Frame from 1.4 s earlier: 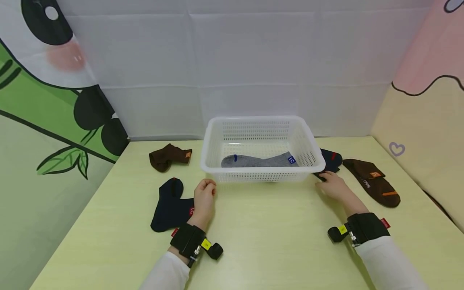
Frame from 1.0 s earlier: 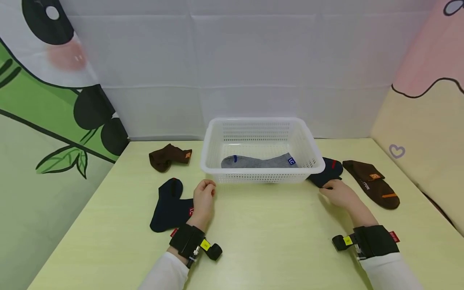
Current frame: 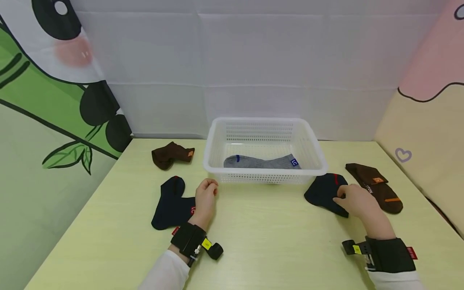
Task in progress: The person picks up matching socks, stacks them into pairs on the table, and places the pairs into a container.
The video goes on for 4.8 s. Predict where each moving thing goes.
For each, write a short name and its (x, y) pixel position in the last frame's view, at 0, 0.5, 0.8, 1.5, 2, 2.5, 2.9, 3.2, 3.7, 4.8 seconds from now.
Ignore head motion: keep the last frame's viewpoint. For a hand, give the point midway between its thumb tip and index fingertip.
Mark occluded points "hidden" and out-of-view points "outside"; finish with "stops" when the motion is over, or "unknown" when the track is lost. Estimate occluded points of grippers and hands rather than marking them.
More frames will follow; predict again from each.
navy sock with red logo: (326, 192) (320, 193) (311, 203) (284, 210) (268, 213) (261, 214) (257, 211) (261, 213) stops
left hand: (210, 184) (210, 184) (210, 183) (211, 184) (211, 184) (225, 191) (233, 198) (234, 200) (242, 198) (244, 203)
right hand: (326, 200) (311, 208) (305, 217) (281, 227) (265, 231) (260, 228) (255, 222) (265, 204) (263, 207) (268, 204)

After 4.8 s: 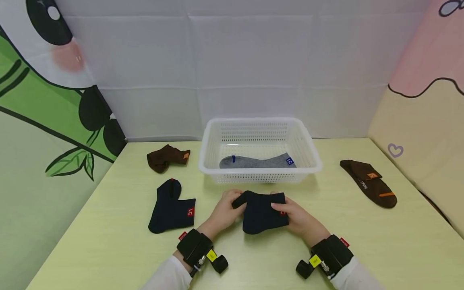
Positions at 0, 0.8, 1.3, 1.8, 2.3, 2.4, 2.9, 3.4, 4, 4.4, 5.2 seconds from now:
navy sock with red logo: (261, 212) (267, 205) (267, 204) (267, 203) (268, 203) (268, 202) (267, 201) stops
left hand: (241, 203) (241, 200) (237, 193) (229, 187) (223, 184) (222, 184) (224, 190) (227, 189) (236, 203) (234, 200) (230, 195)
right hand: (264, 203) (278, 185) (283, 186) (285, 188) (290, 190) (290, 189) (292, 187) (291, 191) (289, 196) (289, 196) (291, 192)

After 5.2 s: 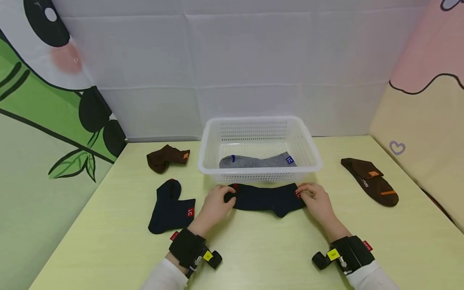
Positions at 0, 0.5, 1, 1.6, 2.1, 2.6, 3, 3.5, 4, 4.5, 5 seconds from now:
navy sock with red logo: (170, 209) (170, 209) (178, 209) (196, 217) (202, 221) (211, 225) (218, 228) (222, 230) (226, 232) (234, 235) (239, 236)
left hand: (229, 195) (199, 194) (175, 208) (192, 218) (197, 221) (206, 223) (211, 226) (215, 228) (219, 228) (226, 231) (231, 231)
right hand: (292, 191) (292, 192) (291, 192) (292, 193) (291, 192) (291, 192) (292, 193) (292, 192) (292, 192) (289, 194) (275, 201)

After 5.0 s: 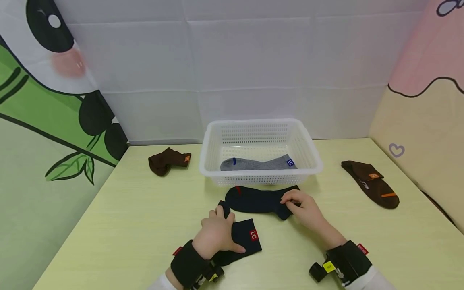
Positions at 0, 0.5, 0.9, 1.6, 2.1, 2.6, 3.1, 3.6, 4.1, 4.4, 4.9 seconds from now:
navy sock with red logo: (239, 235) (242, 236) (243, 239) (249, 250) (252, 251) (258, 250) (262, 244) (268, 235) (276, 226) (277, 218) (277, 219)
left hand: (232, 232) (235, 232) (235, 237) (233, 244) (232, 238) (232, 234) (234, 233) (234, 232) (233, 229) (231, 225) (233, 208)
right hand: (276, 202) (255, 226) (249, 239) (255, 240) (261, 242) (269, 242) (272, 233) (269, 219) (282, 208) (291, 202) (301, 206)

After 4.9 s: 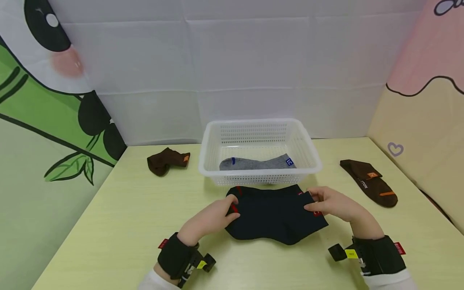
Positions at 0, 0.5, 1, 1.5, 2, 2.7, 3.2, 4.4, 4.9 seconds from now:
navy sock with red logo: (276, 219) (275, 229) (273, 233) (274, 234) (274, 233) (272, 233) (272, 224) (268, 196) (266, 197)
left hand: (232, 208) (229, 217) (223, 221) (220, 219) (222, 223) (218, 223) (220, 217) (221, 193) (223, 193)
right hand: (301, 206) (299, 210) (303, 224) (303, 225) (306, 226) (307, 226) (297, 217) (296, 190) (293, 192)

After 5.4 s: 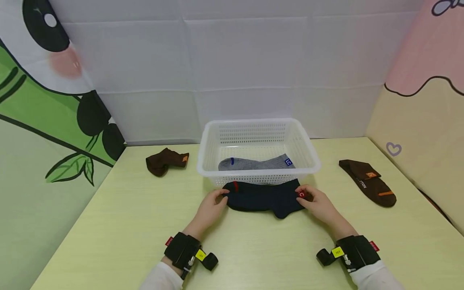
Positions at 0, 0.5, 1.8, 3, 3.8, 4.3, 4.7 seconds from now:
navy sock with red logo: (267, 205) (267, 205) (267, 201) (267, 204) (268, 201) (268, 199) (267, 195)
left hand: (222, 194) (222, 196) (223, 195) (225, 200) (219, 189) (214, 183) (215, 182)
right hand: (289, 195) (290, 195) (296, 196) (293, 198) (291, 191) (294, 187) (296, 182)

